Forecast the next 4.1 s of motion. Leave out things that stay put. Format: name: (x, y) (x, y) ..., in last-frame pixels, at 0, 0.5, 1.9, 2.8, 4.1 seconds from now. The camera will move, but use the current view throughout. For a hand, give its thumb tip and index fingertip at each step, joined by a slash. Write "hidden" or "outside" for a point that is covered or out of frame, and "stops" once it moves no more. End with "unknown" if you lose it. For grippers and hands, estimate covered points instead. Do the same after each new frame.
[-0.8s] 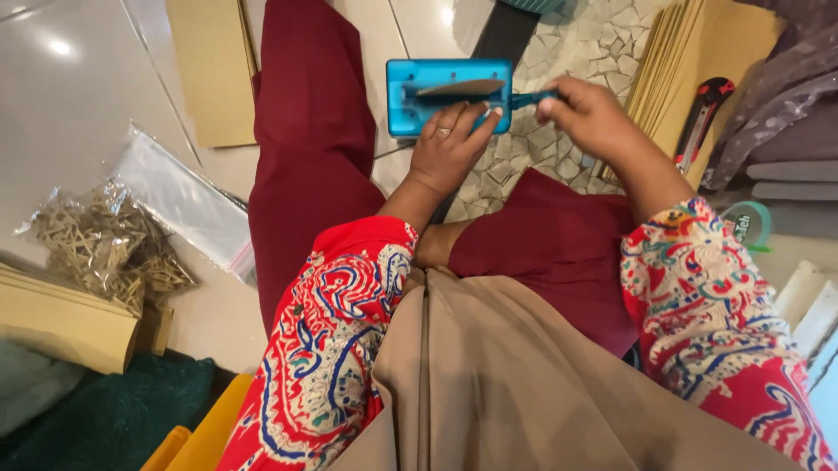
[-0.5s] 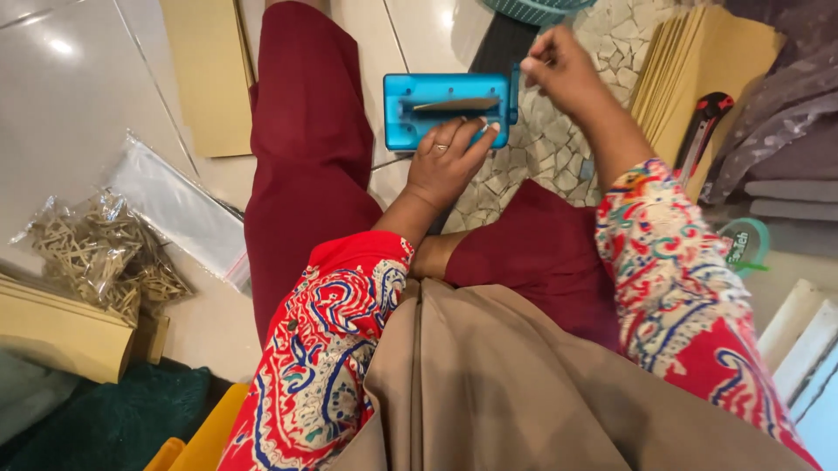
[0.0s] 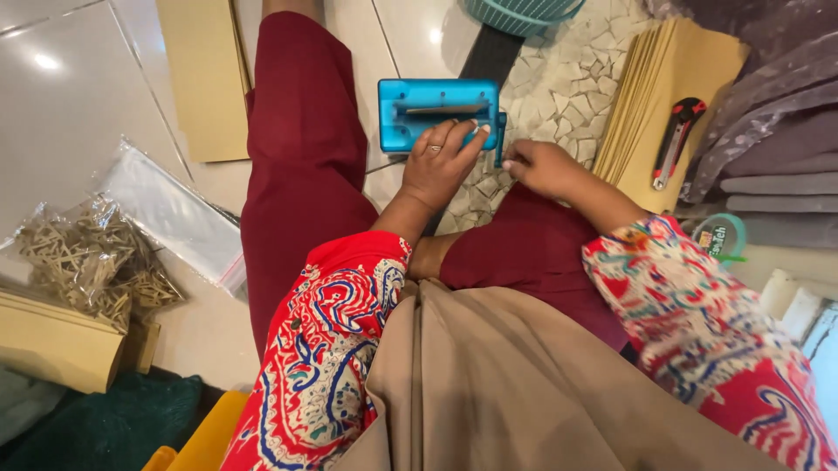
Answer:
left hand: (483, 148)/(486, 131) (481, 149)/(485, 131) (479, 146)/(486, 132) (479, 145)/(485, 130) (398, 164)/(378, 64)
right hand: (507, 166)/(508, 161) (527, 135)/(528, 122) (520, 155)/(518, 146) (498, 74)/(503, 82) (476, 153)/(486, 60)

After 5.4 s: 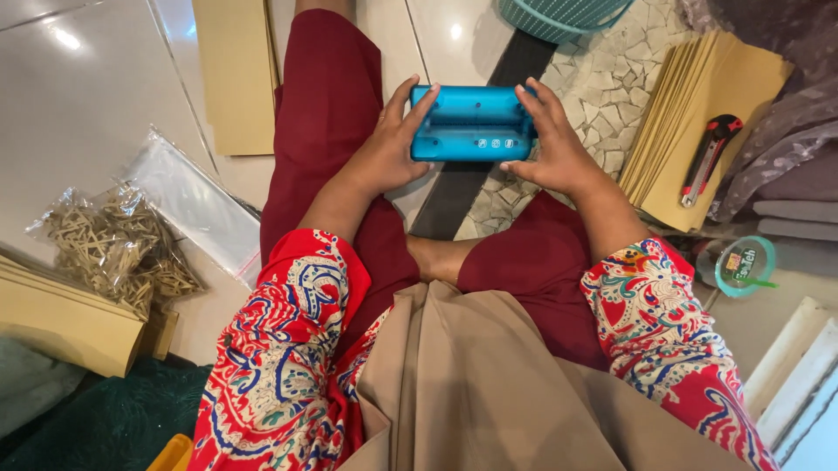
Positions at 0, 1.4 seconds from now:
blue hand-crank paper shredder: (471, 123) (482, 73)
left hand: (429, 166)/(436, 87) (441, 100)/(428, 52)
right hand: (504, 168)/(518, 90) (579, 124)/(574, 116)

